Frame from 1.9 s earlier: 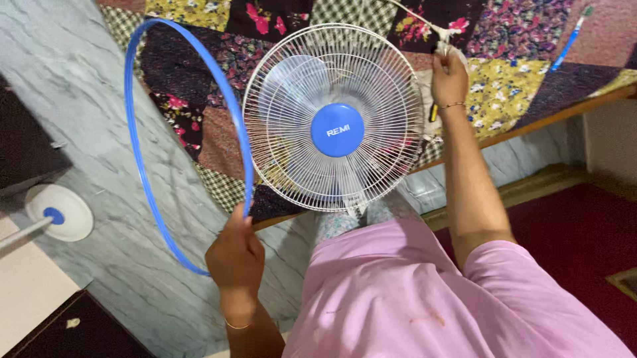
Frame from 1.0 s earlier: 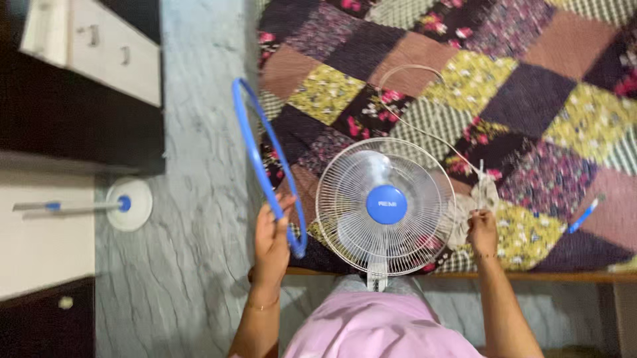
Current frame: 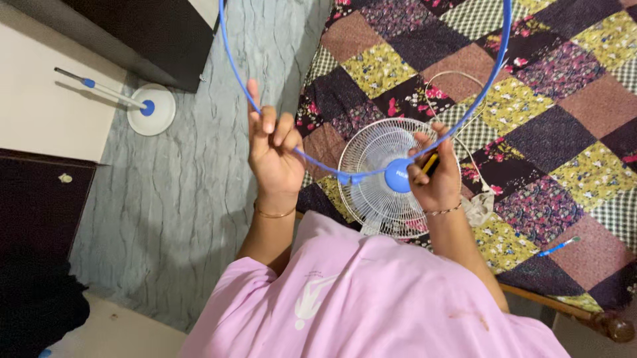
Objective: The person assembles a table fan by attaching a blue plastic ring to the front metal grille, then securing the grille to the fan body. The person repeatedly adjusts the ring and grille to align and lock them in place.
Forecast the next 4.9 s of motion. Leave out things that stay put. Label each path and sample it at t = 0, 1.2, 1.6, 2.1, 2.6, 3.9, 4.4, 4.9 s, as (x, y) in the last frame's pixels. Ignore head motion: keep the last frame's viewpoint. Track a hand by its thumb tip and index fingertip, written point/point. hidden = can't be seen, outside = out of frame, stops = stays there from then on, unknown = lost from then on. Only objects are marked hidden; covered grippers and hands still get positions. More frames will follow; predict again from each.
blue plastic ring: (365, 45) (380, 143) (350, 138) (355, 134) (302, 124) (345, 130) (316, 121) (327, 126)
screwdriver with black and yellow handle: (453, 137) (418, 121) (411, 168) (401, 166) (399, 162) (389, 166) (390, 174) (386, 169)
left hand: (252, 115)/(251, 82) (334, 100)/(356, 94) (315, 93)/(330, 80) (321, 91)/(335, 72) (323, 89)/(336, 74) (288, 78)/(322, 100) (276, 86)/(318, 103) (279, 85)/(317, 105)
right hand: (444, 141)/(438, 133) (424, 139)/(419, 115) (426, 199)/(421, 173) (416, 197)/(408, 171) (422, 198)/(404, 168) (411, 183)/(394, 169) (407, 202)/(395, 174) (413, 190)/(397, 166)

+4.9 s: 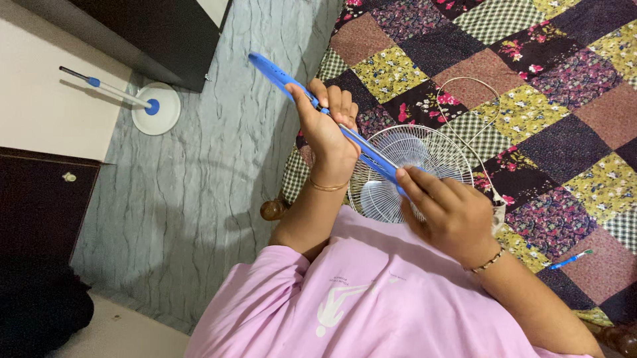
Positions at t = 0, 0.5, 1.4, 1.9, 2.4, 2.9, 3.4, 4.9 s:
blue plastic ring: (333, 124) (327, 114) (297, 110) (311, 112) (336, 117) (461, 108) (450, 167) (432, 156)
screwdriver with black and yellow handle: (392, 166) (398, 168) (424, 172) (420, 176) (458, 187) (502, 196) (512, 206) (501, 222)
left hand: (286, 84)/(324, 103) (287, 89)/(328, 108) (288, 109)/(338, 118) (288, 119)/(339, 125) (286, 107)/(329, 122) (360, 116)/(375, 140) (375, 159)/(375, 152) (368, 162)/(365, 160)
right hand: (418, 186)/(403, 163) (420, 197)/(407, 170) (439, 181)/(439, 179) (432, 182)/(432, 172) (474, 187)/(472, 181) (505, 188)/(500, 182) (514, 206)/(516, 205) (487, 181)/(494, 172)

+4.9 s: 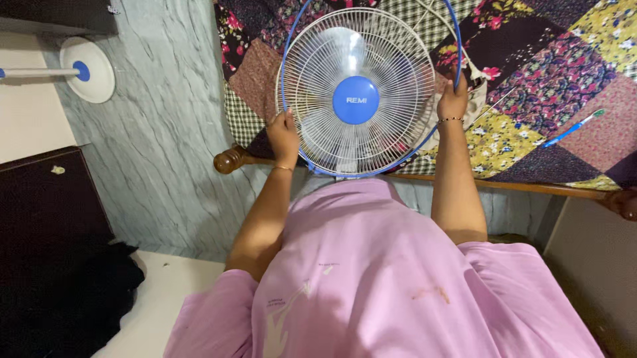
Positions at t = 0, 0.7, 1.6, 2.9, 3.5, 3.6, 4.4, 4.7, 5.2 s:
blue plastic ring: (370, 75) (361, 78) (357, 84) (355, 75) (358, 70) (355, 73) (352, 80) (354, 82) (356, 69)
left hand: (290, 113)/(288, 110) (282, 101)/(278, 77) (277, 102)/(275, 92) (356, 27)/outside (358, 34)/outside (357, 35)/outside (299, 69)/(273, 49) (295, 92)/(278, 79) (296, 56)/(277, 58)
right hand: (450, 81)/(457, 66) (440, 81)/(448, 61) (437, 80)/(439, 64) (429, 74)/(435, 56) (411, 81)/(428, 50) (397, 92)/(423, 48) (393, 106)/(430, 71) (401, 93)/(431, 66) (427, 48)/(434, 36)

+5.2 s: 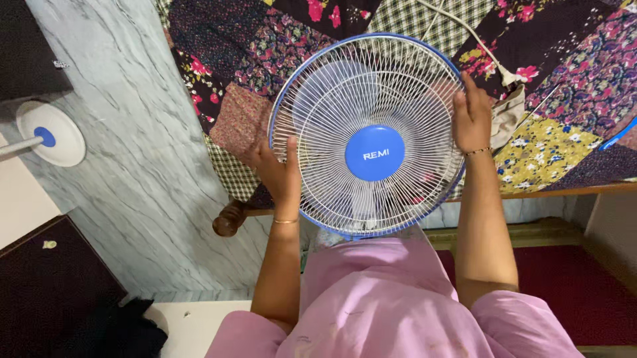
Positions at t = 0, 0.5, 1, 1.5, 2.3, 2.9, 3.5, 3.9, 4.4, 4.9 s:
left hand: (295, 138)/(270, 138) (260, 137)/(268, 140) (269, 136)/(270, 140) (266, 128)/(269, 135) (264, 132)/(268, 133) (264, 133)/(272, 132) (266, 136)/(273, 136) (264, 136)/(270, 132) (266, 138)/(271, 137) (271, 138)/(271, 133)
right hand: (459, 93)/(466, 75) (457, 69)/(451, 64) (464, 76)/(459, 72) (456, 68)/(451, 66) (455, 71)/(452, 67) (456, 75)/(452, 64) (449, 77)/(451, 67) (454, 73)/(452, 66) (465, 76)/(458, 69) (468, 81)/(464, 73)

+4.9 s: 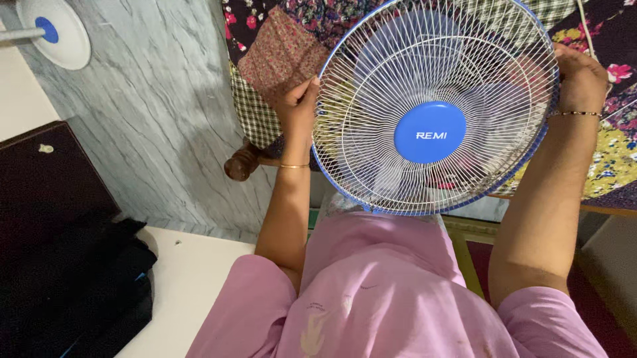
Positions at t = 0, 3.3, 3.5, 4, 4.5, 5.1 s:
front wire grille with blue REMI cap: (430, 131) (425, 126) (427, 126) (420, 127) (421, 118) (417, 120)
left hand: (316, 81)/(315, 76) (321, 147)/(314, 125) (335, 150)/(322, 128) (341, 151)/(328, 124) (335, 146)/(320, 124) (333, 146)/(309, 123)

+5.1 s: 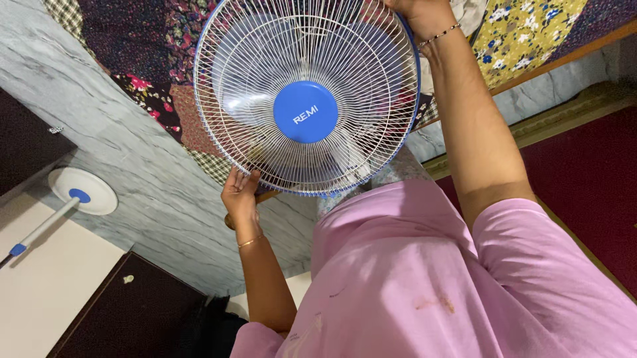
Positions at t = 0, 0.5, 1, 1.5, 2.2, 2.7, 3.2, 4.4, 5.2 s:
front wire grille with blue REMI cap: (306, 111) (303, 111) (302, 108) (303, 106) (304, 107) (308, 108) (314, 105) (300, 106) (297, 94)
left hand: (257, 171)/(236, 163) (256, 172)/(235, 162) (255, 170)/(233, 163) (256, 169)/(233, 163) (258, 168)/(234, 162) (258, 169)/(241, 156) (262, 166)/(241, 156) (253, 166)/(232, 158) (251, 157)/(230, 150)
right hand: outside (388, 1)/outside (397, 16)/(396, 9) (408, 40)/(402, 21) (414, 45)/(411, 25) (417, 50)/(414, 30) (426, 51)/(427, 42) (414, 93)/(414, 55) (403, 118)/(413, 61)

